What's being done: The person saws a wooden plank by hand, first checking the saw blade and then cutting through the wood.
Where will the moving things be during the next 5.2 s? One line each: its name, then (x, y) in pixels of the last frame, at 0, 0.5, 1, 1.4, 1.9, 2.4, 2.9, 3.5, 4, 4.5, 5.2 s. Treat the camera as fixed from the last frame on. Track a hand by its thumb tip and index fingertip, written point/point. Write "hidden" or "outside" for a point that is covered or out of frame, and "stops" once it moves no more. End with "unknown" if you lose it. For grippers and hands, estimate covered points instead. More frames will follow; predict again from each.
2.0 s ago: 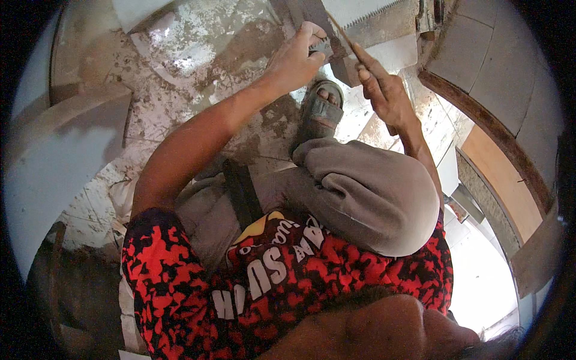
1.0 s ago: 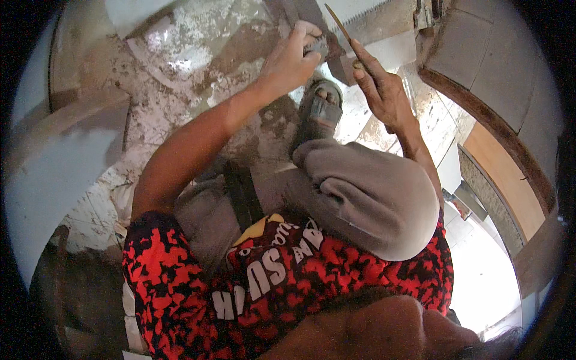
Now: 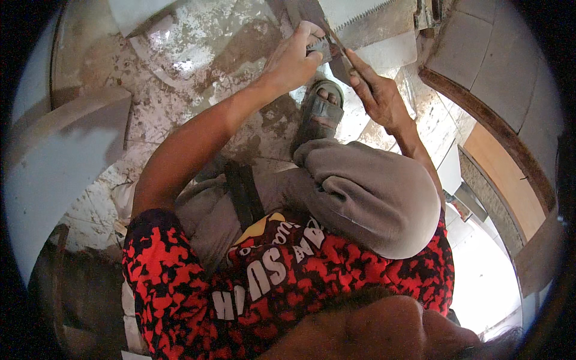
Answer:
metal file with wooden handle: (349, 63) (328, 48) (351, 69) (333, 43) (358, 70) (359, 71) (356, 69) (364, 70) (358, 71) (356, 69) (357, 57)
right hand: (352, 78)/(349, 52) (335, 74)/(332, 46) (352, 86)/(349, 59) (341, 63)/(338, 36) (363, 81)/(356, 59) (363, 83)/(357, 61) (363, 82)/(355, 58) (368, 81)/(361, 57) (362, 85)/(355, 60) (363, 81)/(355, 58) (360, 70)/(354, 46)

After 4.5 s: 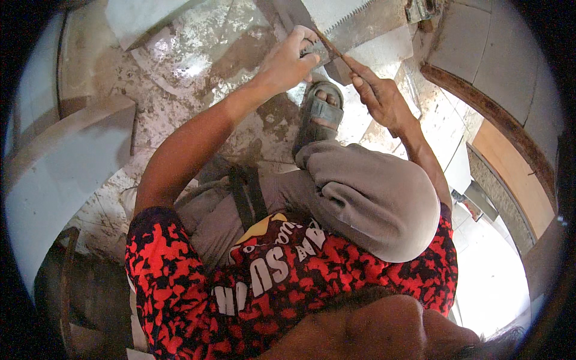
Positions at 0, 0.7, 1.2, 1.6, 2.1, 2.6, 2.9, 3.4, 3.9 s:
metal file with wooden handle: (349, 68) (349, 56) (347, 65) (395, 48) (444, 26) (447, 14) (401, 47) (345, 81) (341, 79)
left hand: (318, 56)/(313, 38) (319, 54)/(313, 38) (319, 59)/(313, 42) (310, 57)/(305, 38) (320, 58)/(316, 39) (304, 63)/(301, 44) (301, 63)/(298, 45) (308, 62)/(307, 45) (309, 63)/(305, 47)
right hand: (356, 80)/(349, 57) (352, 68)/(346, 45) (348, 74)/(340, 50) (384, 41)/(387, 27) (432, 11)/(441, 14) (430, 6)/(438, 7) (398, 50)/(401, 28) (352, 96)/(349, 76) (347, 100)/(340, 70)

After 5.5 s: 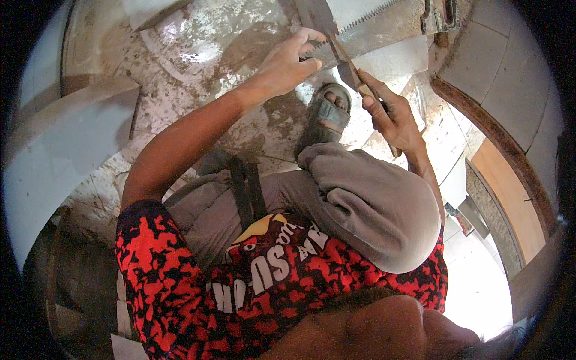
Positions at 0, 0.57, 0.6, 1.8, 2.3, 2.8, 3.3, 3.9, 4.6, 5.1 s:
metal file with wooden handle: (362, 86) (359, 83) (359, 82) (342, 56) (360, 81) (343, 62) (355, 86) (356, 77) (358, 71) (336, 51)
left hand: (324, 65)/(322, 40) (329, 61)/(317, 51) (329, 61)/(317, 51) (330, 61)/(321, 37) (334, 58)/(324, 34) (329, 60)/(319, 40) stops
right hand: (366, 98)/(362, 72) (365, 100)/(359, 73) (365, 100)/(359, 73) (349, 76)/(345, 53) (363, 96)/(360, 70) (349, 81)/(346, 53) (361, 100)/(359, 74) (360, 89)/(356, 64) (359, 84)/(356, 57) (347, 71)/(343, 49)

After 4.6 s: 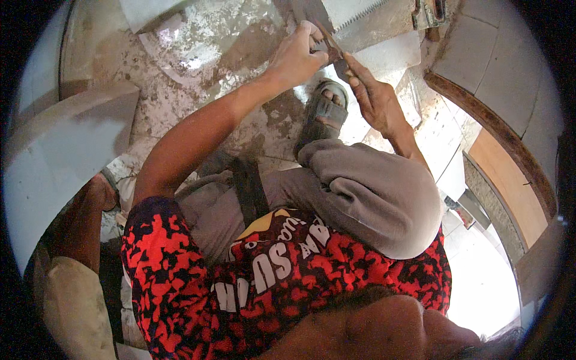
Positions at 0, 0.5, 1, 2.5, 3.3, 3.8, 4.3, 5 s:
hand saw: (376, 23) (372, 21) (366, 21) (377, 24) (364, 18) (368, 22) (376, 24) (379, 24)
metal file with wooden handle: (347, 67) (325, 49) (346, 79) (356, 76) (341, 59) (352, 82) (354, 63) (338, 53)
right hand: (349, 79)/(345, 53) (337, 68)/(332, 47) (354, 90)/(348, 67) (357, 87)/(354, 63) (345, 76)/(342, 47) (355, 98)/(351, 71) (353, 78)/(350, 53) (341, 72)/(337, 45)

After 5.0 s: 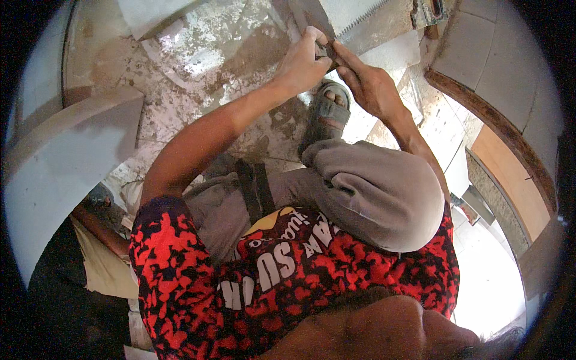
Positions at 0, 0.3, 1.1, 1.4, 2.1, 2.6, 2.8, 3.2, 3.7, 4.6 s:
metal file with wooden handle: (337, 54) (348, 75) (346, 71) (351, 80) (349, 75) (334, 55) (350, 65) (352, 76) (348, 66) (346, 68)
right hand: (340, 73)/(336, 46) (351, 88)/(346, 62) (349, 85)/(345, 58) (352, 91)/(346, 63) (354, 91)/(348, 64) (340, 70)/(335, 43) (352, 79)/(347, 53) (351, 87)/(345, 60) (352, 82)/(347, 54) (351, 82)/(345, 56)

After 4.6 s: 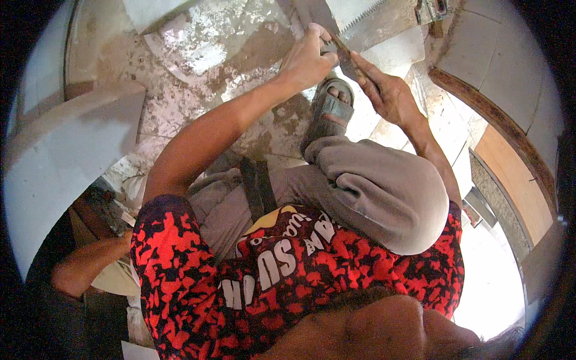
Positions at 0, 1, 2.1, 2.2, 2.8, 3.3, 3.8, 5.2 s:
metal file with wooden handle: (356, 65) (366, 73) (373, 57) (373, 60) (365, 78) (350, 56) (360, 76) (380, 74)
left hand: (335, 56)/(322, 38) (335, 57)/(325, 33) (336, 59)/(328, 39) (331, 58)/(324, 39) (332, 47)/(323, 44) (335, 57)/(323, 46) (326, 59)/(317, 43) (324, 78)/(332, 71)
right hand: (360, 79)/(354, 53) (370, 81)/(364, 60) (375, 62)/(366, 42) (384, 67)/(372, 48) (372, 87)/(361, 66) (353, 66)/(344, 46) (366, 81)/(357, 60) (378, 86)/(377, 62)

